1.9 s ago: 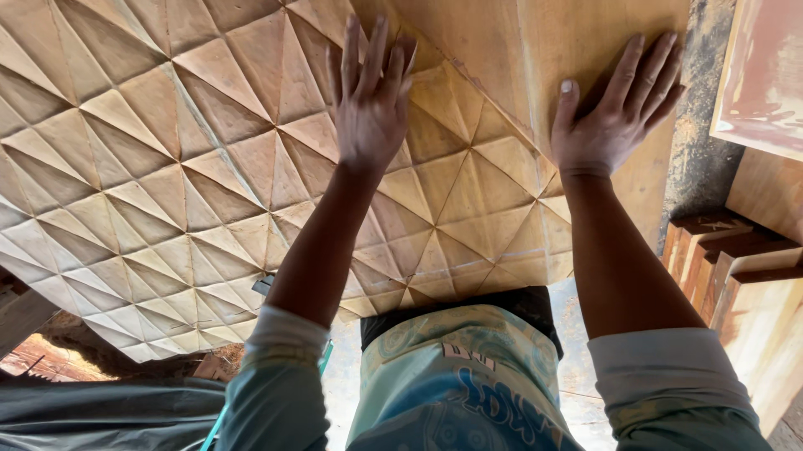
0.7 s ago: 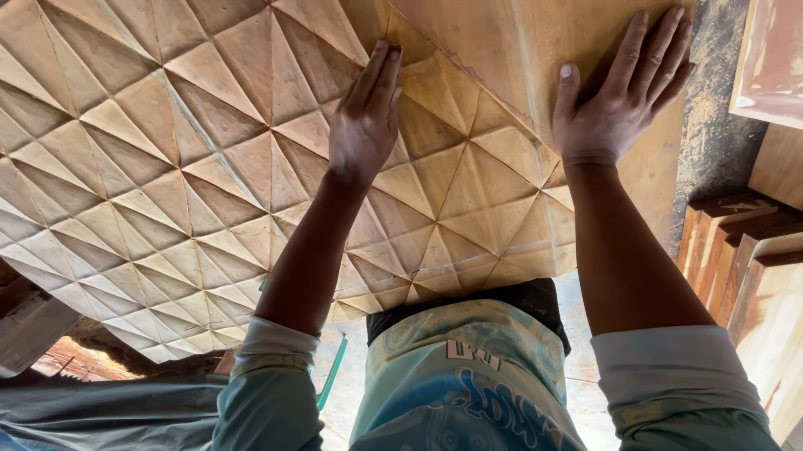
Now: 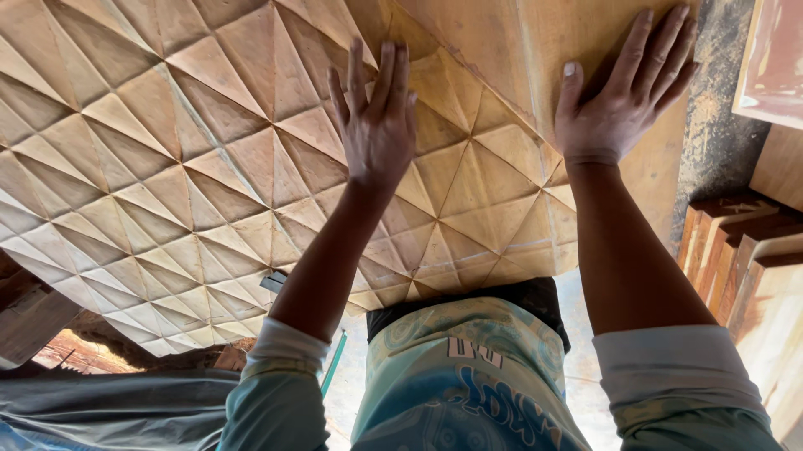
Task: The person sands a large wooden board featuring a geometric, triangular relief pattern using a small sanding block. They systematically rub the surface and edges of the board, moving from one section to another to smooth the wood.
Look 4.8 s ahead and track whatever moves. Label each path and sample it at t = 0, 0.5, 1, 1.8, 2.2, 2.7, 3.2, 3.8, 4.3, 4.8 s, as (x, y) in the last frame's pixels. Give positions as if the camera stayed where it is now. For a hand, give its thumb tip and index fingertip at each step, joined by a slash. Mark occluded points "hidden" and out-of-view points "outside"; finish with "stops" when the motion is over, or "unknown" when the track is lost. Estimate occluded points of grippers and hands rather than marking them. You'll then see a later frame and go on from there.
small reddish-brown sanding block: (397, 49) (397, 25) (393, 19) (393, 44) (405, 61) (420, 52) (399, 48) (422, 52) (398, 57) (411, 45)
left hand: (411, 84)/(401, 39) (419, 82)/(404, 39) (417, 71)/(403, 32) (397, 73)/(405, 42) (395, 91)/(416, 63) (396, 84)/(419, 54) (375, 84)/(397, 59) (386, 70)/(416, 58) (384, 73)/(418, 65) (382, 80)/(413, 55)

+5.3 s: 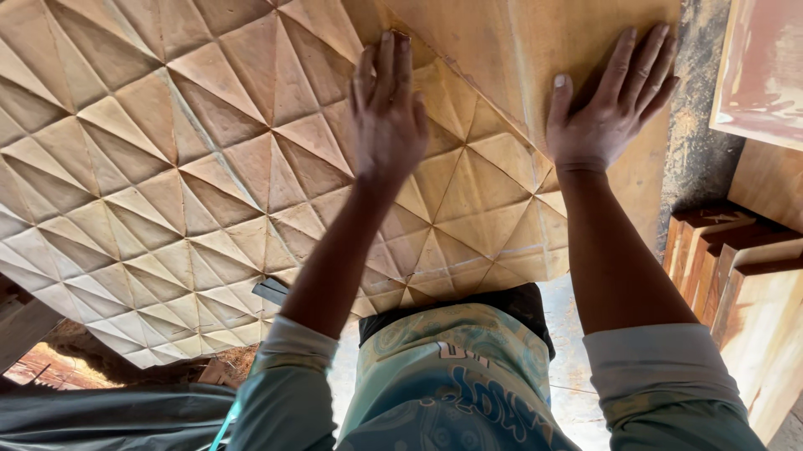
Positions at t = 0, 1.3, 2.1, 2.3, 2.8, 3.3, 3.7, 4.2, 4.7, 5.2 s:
small reddish-brown sanding block: (397, 38) (364, 30) (383, 22) (386, 25) (390, 48) (377, 21) (381, 29) (380, 36) (382, 27) (373, 49)
left hand: (412, 85)/(400, 38) (384, 62)/(369, 32) (435, 53)/(362, 0) (446, 67)/(372, 10) (438, 75)/(373, 15) (421, 62)/(363, 6) (425, 61)/outside (430, 65)/(365, 7) (426, 58)/(361, 3) (407, 63)/(356, 10)

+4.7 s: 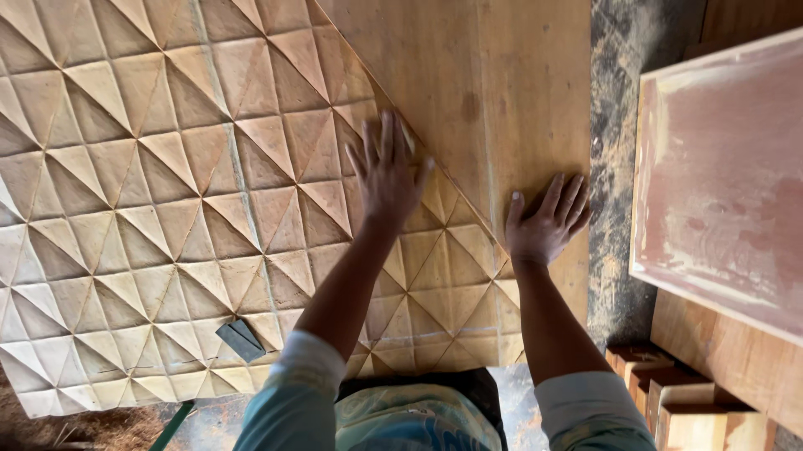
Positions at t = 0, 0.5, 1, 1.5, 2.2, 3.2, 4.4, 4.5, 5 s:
small reddish-brown sanding block: (401, 135) (392, 147) (389, 117) (399, 164) (393, 155) (412, 242) (446, 238) (445, 235) (470, 235)
left hand: (427, 160)/(391, 119) (414, 161)/(386, 122) (414, 148)/(377, 109) (421, 172)/(383, 131) (415, 187)/(384, 147) (433, 254)/(404, 213) (461, 261)/(436, 216) (459, 261)/(436, 217) (472, 244)/(438, 208)

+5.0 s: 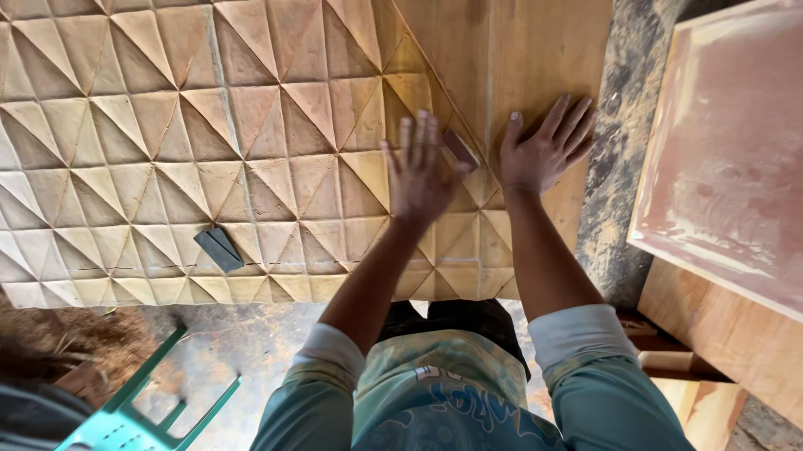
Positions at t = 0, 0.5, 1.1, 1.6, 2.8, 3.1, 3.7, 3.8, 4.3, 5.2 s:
small reddish-brown sanding block: (459, 150) (468, 188) (464, 155) (432, 88) (429, 100) (420, 65) (419, 120) (424, 116) (499, 223) (535, 272)
left hand: (460, 161)/(428, 117) (384, 135)/(338, 103) (381, 131)/(335, 98) (379, 132)/(336, 100) (368, 132)/(338, 99) (371, 128)/(341, 99) (371, 130)/(342, 100) (372, 130)/(343, 101) (375, 125)/(342, 96) (417, 224)/(383, 192)
right hand: (518, 114)/(568, 95) (439, 236)/(461, 185) (421, 198)/(454, 150) (388, 170)/(422, 105) (386, 164)/(412, 103) (378, 133)/(416, 81) (386, 157)/(415, 120) (405, 142)/(426, 114) (498, 225)/(499, 210) (528, 283)/(536, 264)

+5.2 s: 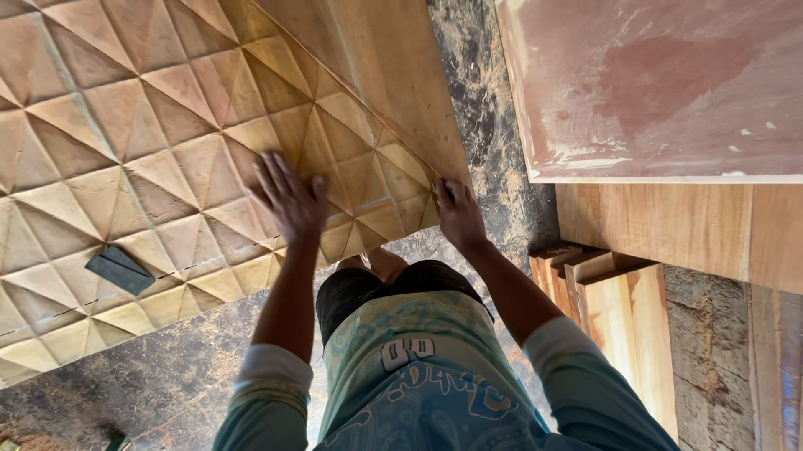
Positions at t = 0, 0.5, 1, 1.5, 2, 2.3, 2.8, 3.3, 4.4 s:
small reddish-brown sanding block: (440, 188) (436, 174) (432, 169) (424, 166) (427, 173) (404, 146) (413, 156) (402, 146) (411, 149)
left hand: (318, 171)/(276, 151) (351, 218)/(317, 193) (356, 189)/(315, 180) (355, 179)/(311, 175) (351, 179)/(308, 174) stops
right hand: (438, 200)/(437, 179) (440, 181)/(439, 167) (434, 176)/(429, 164) (424, 177)/(423, 164) (423, 175)/(418, 163) (411, 160)/(404, 147) (411, 157)/(403, 145) (414, 159)/(404, 148) (408, 150)/(401, 140)

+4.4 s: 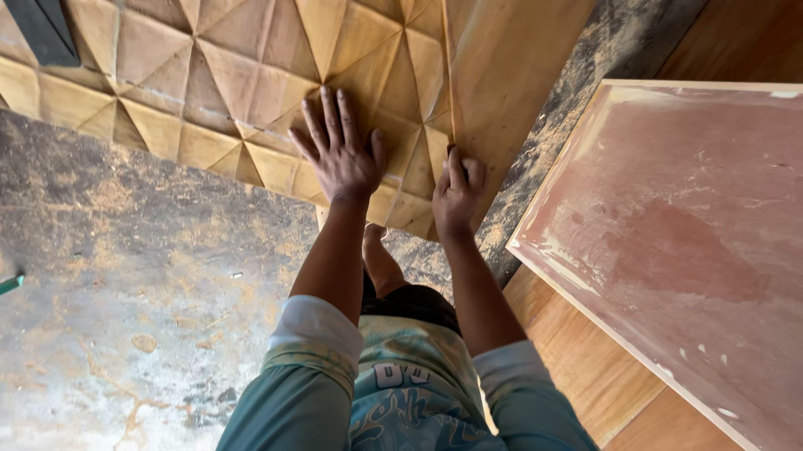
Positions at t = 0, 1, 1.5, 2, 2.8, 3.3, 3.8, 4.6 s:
small reddish-brown sanding block: (452, 152) (500, 265) (508, 272) (462, 244) (441, 234) (376, 169) (377, 138) (386, 132)
left hand: (376, 128)/(337, 88) (376, 132)/(337, 93) (443, 281)/(455, 233) (413, 282)/(417, 239) (440, 260)/(439, 241) (378, 177)/(366, 175) (348, 141)/(354, 116) (265, 162)/(270, 126)
right hand: (448, 150)/(450, 136) (502, 267)/(502, 262) (509, 274)/(508, 265) (457, 261)/(453, 256) (442, 229)/(440, 224) (415, 209)/(413, 209) (365, 197)/(387, 175) (311, 173)/(368, 129)

